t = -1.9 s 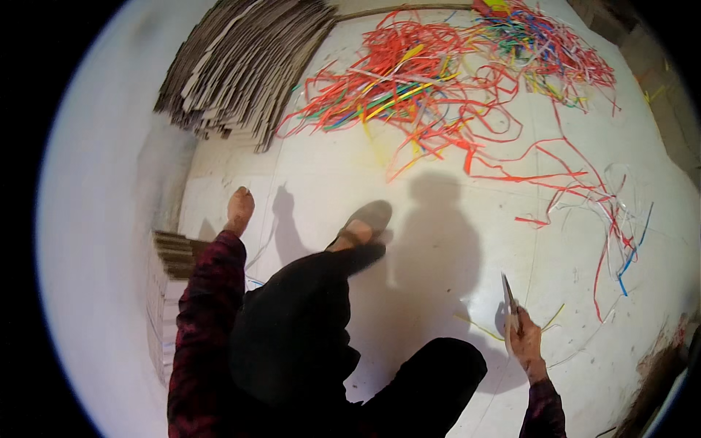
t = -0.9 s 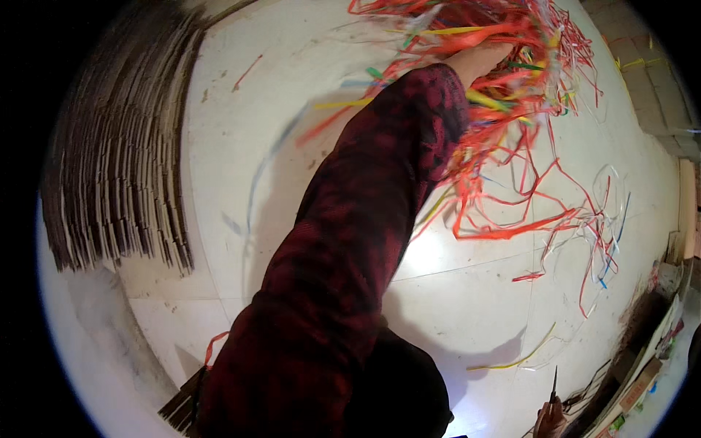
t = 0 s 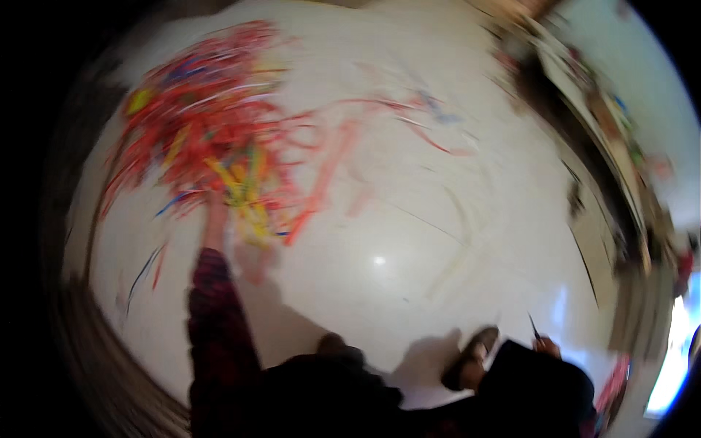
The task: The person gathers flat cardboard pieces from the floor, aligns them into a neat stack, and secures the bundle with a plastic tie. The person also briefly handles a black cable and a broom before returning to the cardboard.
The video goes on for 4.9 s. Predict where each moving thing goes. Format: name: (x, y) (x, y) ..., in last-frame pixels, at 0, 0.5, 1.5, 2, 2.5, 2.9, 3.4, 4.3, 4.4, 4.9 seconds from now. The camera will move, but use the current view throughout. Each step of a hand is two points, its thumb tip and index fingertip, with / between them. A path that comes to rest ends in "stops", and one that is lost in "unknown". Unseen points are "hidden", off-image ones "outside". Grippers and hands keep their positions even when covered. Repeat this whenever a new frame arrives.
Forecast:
scissors with tan handles: (536, 332) (539, 364) (541, 362) (561, 353) stops
white and blue plastic tie: hidden hidden (613, 257) (620, 256) (593, 341) (599, 299) (598, 304) (596, 312) stops
thick bunch of slotted cardboard strips: hidden (601, 252) (601, 252) (601, 252) (601, 252) (599, 247) (577, 296) (572, 305) (571, 305) (573, 299)
thin bunch of slotted cardboard strips: hidden (596, 194) (596, 194) (596, 194) (596, 194) (596, 194) (596, 194) (596, 209) (594, 210) (594, 224)
left hand: (223, 194)/(225, 189) (266, 230)/(265, 237) (615, 289)/(610, 287) (635, 268)/(633, 272) (613, 218)/(608, 216) (610, 234)/(600, 231) (594, 272)/(592, 269) (596, 194)/(594, 183) (597, 197)/(595, 187) (601, 216)/(599, 212)
right hand: (535, 344)/(538, 347) (522, 371)/(528, 371) (529, 372)/(541, 367) (616, 262)/(610, 254) (605, 349)/(600, 349) (601, 295)/(594, 301) (582, 312)/(579, 310) (589, 297)/(587, 306) stops

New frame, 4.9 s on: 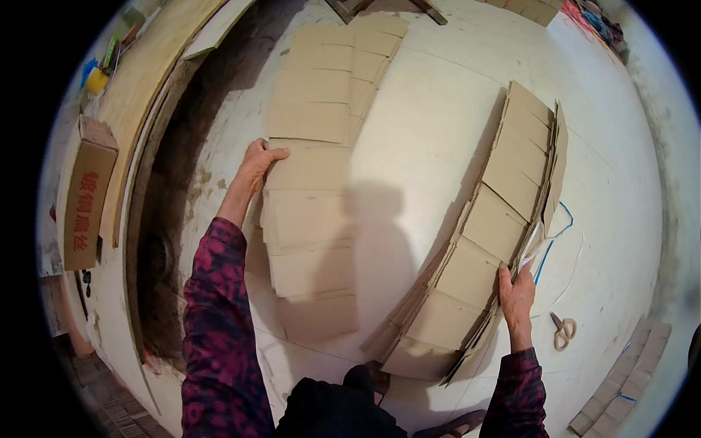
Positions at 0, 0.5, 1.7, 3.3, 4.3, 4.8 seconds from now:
white and blue plastic tie: (537, 243) (536, 250) (637, 348) (525, 398) outside outside
thick bunch of slotted cardboard strips: (487, 235) (479, 240) (585, 315) (513, 387) outside outside
thin bunch of slotted cardboard strips: (312, 170) (375, 189) (508, 269) (483, 437) outside outside
left hand: (288, 150)/(278, 146) (350, 147)/(356, 142) (494, 219)/(494, 209) (451, 363)/(462, 364) unknown
right hand: (505, 267)/(519, 261) (504, 267)/(521, 258) (610, 360)/(619, 335) (502, 416)/(501, 402) outside outside

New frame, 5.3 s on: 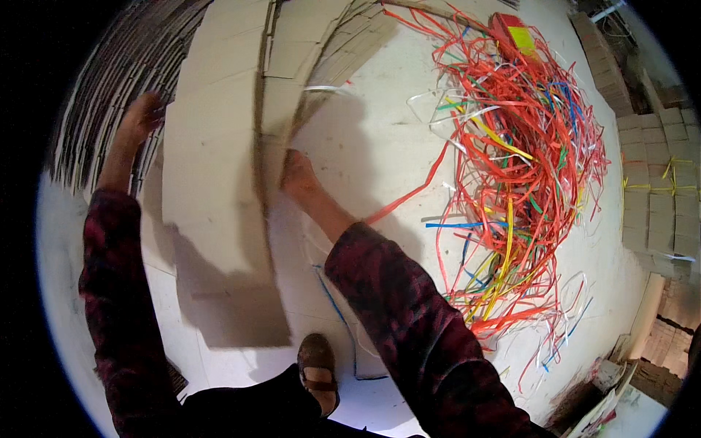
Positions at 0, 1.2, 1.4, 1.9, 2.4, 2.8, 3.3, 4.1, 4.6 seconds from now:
white and blue plastic tie: (318, 93) (657, 117) (451, 147) (476, 112) (511, 163) (401, 10) (510, 34) hidden hidden
thick bunch of slotted cardboard strips: (294, 77) (304, 56) (298, 60) (280, 71) (291, 53) (287, 118) stops
thin bunch of slotted cardboard strips: (219, 153) (246, 90) (231, 102) (201, 104) (207, 111) (215, 111) stops
red and yellow broom with wooden handle: (515, 37) (515, 37) (515, 37) (515, 37) (515, 37) (511, 34) (585, 62) outside outside
left hand: (152, 100)/(156, 100) (272, 140)/(279, 133) (271, 150)/(279, 140) (274, 151)/(285, 136) (275, 153)/(279, 141) (340, 162)/(338, 150) (348, 162)/(341, 159) (330, 158)/(324, 160) (340, 172)/(328, 170)
right hand: (283, 166)/(289, 162) (647, 151)/(642, 149) (478, 154)/(463, 130) (506, 126)/(506, 120) (531, 168)/(529, 166) (434, 15)/(431, 12) (529, 40)/(528, 35) unknown

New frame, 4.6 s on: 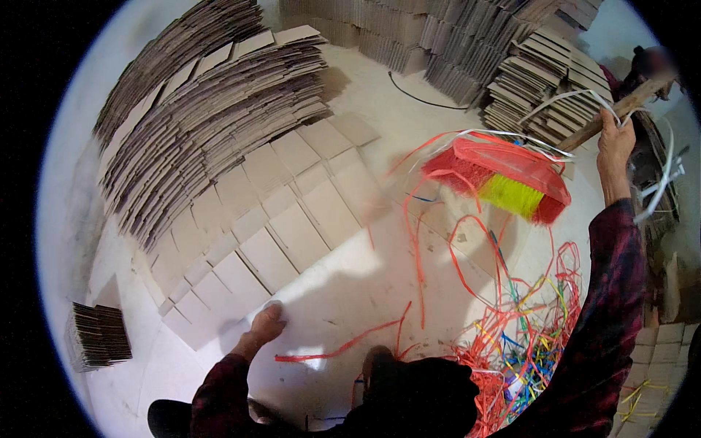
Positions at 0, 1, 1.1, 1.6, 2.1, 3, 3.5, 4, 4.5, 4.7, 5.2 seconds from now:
white and blue plastic tie: (597, 101) (390, 208) (409, 169) (429, 116) (436, 107) (410, 117) (405, 185) (339, 108) (245, 203) (232, 240) (236, 244)
red and yellow broom with wooden handle: (504, 177) (488, 193) stops
short black USB cable: (424, 101) (424, 101) (424, 101) (424, 101) (430, 99) (401, 117) (390, 203) (263, 267) (188, 365) (190, 379) (193, 384)
left hand: (286, 321)/(279, 314) (389, 235)/(392, 219) (397, 222)/(397, 204) (403, 226)/(400, 209) (403, 226)/(400, 209) (405, 218)/(404, 204) (311, 173)/(324, 167) (142, 192)/(155, 138) (110, 221)/(119, 188) (116, 239)/(122, 210) (120, 251)/(120, 228)
right hand: (604, 107)/(607, 109) (425, 189)/(422, 181) (435, 156)/(433, 151) (435, 119)/(440, 108) (435, 114)/(440, 105) (420, 126)/(421, 121) (400, 182)/(412, 152) (354, 90)/(341, 59) (224, 200)/(209, 173) (211, 231)/(203, 212) (217, 236)/(212, 229)

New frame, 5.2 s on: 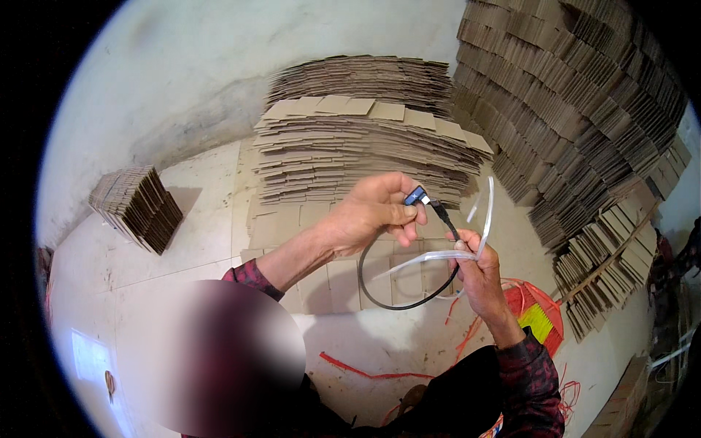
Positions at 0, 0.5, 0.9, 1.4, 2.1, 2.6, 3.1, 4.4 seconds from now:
white and blue plastic tie: (462, 255) (461, 258) (457, 281) (452, 276) (448, 259) (439, 257) (433, 252) (528, 236)
short black USB cable: (403, 307) (405, 304) (413, 302) (409, 316) (393, 320) (388, 337) (387, 328) (439, 235)
left hand: (414, 208)/(419, 198) (416, 213)/(421, 205) (388, 212)/(409, 205) (401, 210)/(412, 206) (415, 212)/(423, 204) (407, 209)/(417, 204) (388, 189)/(387, 193) (409, 203)/(415, 208)
right hand: (458, 246)/(447, 240) (456, 250)/(447, 239) (445, 278)/(437, 256) (443, 278)/(431, 260) (446, 254)/(438, 247) (441, 260)/(431, 252) (441, 257)/(432, 253) (527, 230)/(529, 224)

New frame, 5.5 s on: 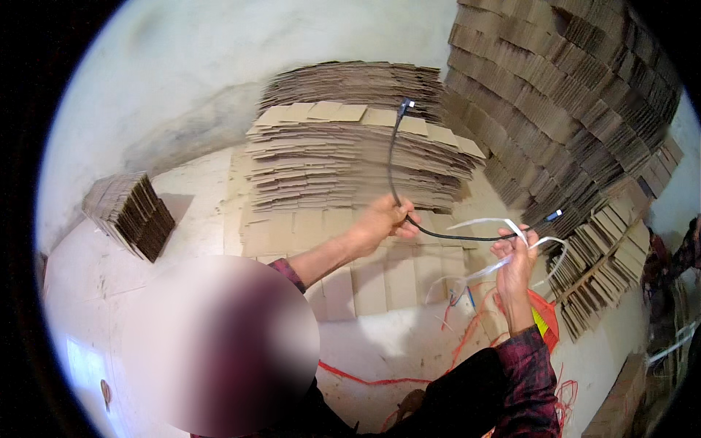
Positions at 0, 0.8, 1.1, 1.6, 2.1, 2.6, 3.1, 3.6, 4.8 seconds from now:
white and blue plastic tie: (515, 235) (508, 421) (491, 426) (483, 430) (482, 423) (484, 424) (485, 423) stops
short black USB cable: (438, 235) (523, 195) (579, 242) (607, 262) (617, 313) (622, 288) (635, 285) (647, 275) (661, 254)
left hand: (407, 205)/(410, 207) (521, 167)/(520, 172) (582, 209)/(582, 212) (613, 221)/(615, 228) (624, 276)/(624, 282) (624, 252)/(624, 256) (643, 262)/(643, 265) (653, 267)/(653, 270) (668, 234)/(668, 237)
right hand: (518, 235)/(521, 225) (502, 431)/(509, 427) (484, 435)/(490, 435) outside/(487, 437) (478, 437)/(486, 435) (478, 437)/(488, 434) (481, 437)/(489, 435) stops

